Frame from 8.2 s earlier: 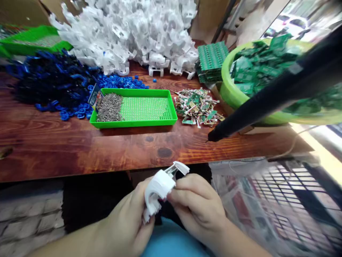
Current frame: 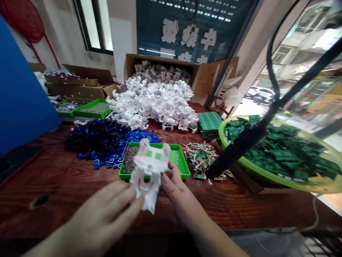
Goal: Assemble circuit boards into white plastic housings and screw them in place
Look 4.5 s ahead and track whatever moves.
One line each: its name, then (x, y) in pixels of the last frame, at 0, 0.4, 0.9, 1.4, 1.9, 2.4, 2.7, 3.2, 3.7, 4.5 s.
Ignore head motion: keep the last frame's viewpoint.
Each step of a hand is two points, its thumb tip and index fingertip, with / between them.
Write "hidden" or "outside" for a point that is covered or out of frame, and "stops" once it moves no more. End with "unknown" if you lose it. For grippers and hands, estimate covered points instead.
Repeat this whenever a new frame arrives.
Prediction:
white plastic housing: (149, 171) (123, 214) (73, 249) (61, 238) (48, 237) (52, 233) (60, 232) (122, 232) (147, 229) (148, 231)
small blue plastic button: hidden hidden hidden (93, 163) (99, 190) (95, 201) (96, 199) (119, 244) (131, 244) (149, 243)
left hand: (130, 203)/(145, 199) (121, 226)/(122, 188) (67, 249)/(76, 223) (49, 239)/(61, 214) (39, 240)/(42, 217) (54, 243)/(48, 215) (62, 247)/(57, 212) outside/(125, 214) (152, 252)/(146, 214) (154, 244)/(145, 205)
right hand: (161, 179)/(162, 163) (127, 199)/(129, 180) (93, 170)/(95, 169) (96, 171)/(101, 165) (94, 194)/(102, 186) (99, 197)/(98, 195) (100, 195)/(102, 197) (129, 252)/(123, 245) (158, 248)/(152, 240) (160, 247)/(153, 238)

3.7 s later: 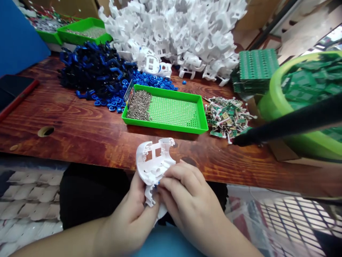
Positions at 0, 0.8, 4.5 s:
white plastic housing: (153, 171) (154, 173) (149, 186)
small blue plastic button: (135, 180) (155, 183) (149, 189)
left hand: (157, 189)/(152, 158) (160, 184)/(152, 151) (140, 170)/(145, 160)
right hand: (164, 188)/(157, 181) (166, 188)/(159, 179) (241, 171)/(225, 162)

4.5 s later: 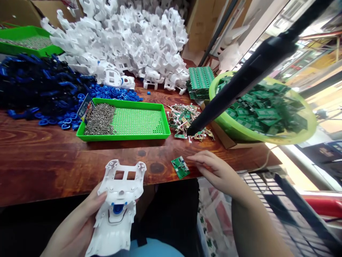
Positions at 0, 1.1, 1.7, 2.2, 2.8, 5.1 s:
white plastic housing: (118, 204) (124, 219) (119, 217) (118, 217) (119, 217) (129, 197)
small blue plastic button: (118, 208) (125, 221) (121, 218) (121, 218) (120, 218) (127, 205)
green rectangular circuit board: (181, 167) (128, 190) (123, 191) (122, 191) (122, 189) (132, 176)
left hand: (103, 189)/(113, 176) (121, 204)/(128, 178) (117, 202)/(121, 179) (116, 201)/(122, 175) (117, 193)/(122, 175) (132, 180)/(128, 164)
right hand: (198, 164)/(186, 160) (135, 201)/(133, 198) (133, 202)/(129, 198) (131, 203)/(127, 200) (130, 201)/(125, 199) (152, 178)/(153, 165)

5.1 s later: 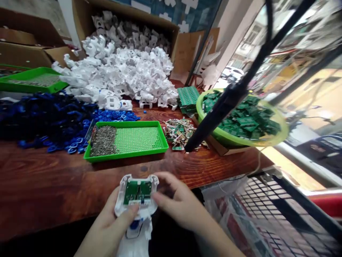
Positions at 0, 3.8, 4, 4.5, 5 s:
white plastic housing: (136, 214) (133, 184) stops
small blue plastic button: (134, 224) (134, 189) stops
green rectangular circuit board: (138, 192) (134, 169) stops
small circuit board with wire connector: hidden (174, 175) (178, 170) (180, 174) (183, 180)
dark blue-black plastic visor piece: hidden hidden hidden outside (24, 194)
right hand: (156, 191)/(156, 179) (172, 180)/(178, 174) (176, 177)/(179, 171) unknown

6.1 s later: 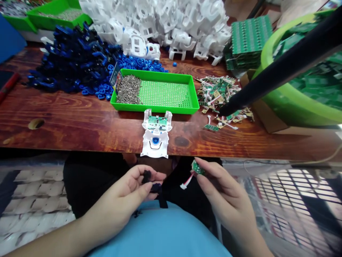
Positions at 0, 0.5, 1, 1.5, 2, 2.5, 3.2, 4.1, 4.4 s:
small circuit board with wire connector: (197, 168) (170, 180) (161, 185) (160, 181) (157, 184) (157, 175) (154, 172) (149, 194) (148, 212)
dark blue-black plastic visor piece: (152, 183) (160, 191) (157, 183) (155, 183) (154, 186) (153, 177) (152, 177) (146, 191) (145, 208)
left hand: (154, 181)/(156, 175) (167, 201)/(165, 192) (159, 190)/(164, 181) (158, 190)/(165, 182) (153, 193)/(164, 180) (153, 179)/(163, 170) (151, 173)/(156, 167) (138, 193)/(149, 181) (135, 208)/(152, 196)
right hand: (200, 179)/(197, 162) (184, 187)/(174, 176) (175, 192)/(165, 183) (169, 188)/(162, 176) (166, 190)/(159, 181) (164, 188)/(161, 167) (158, 189)/(162, 172) (163, 199)/(160, 185) (165, 210)/(163, 194)

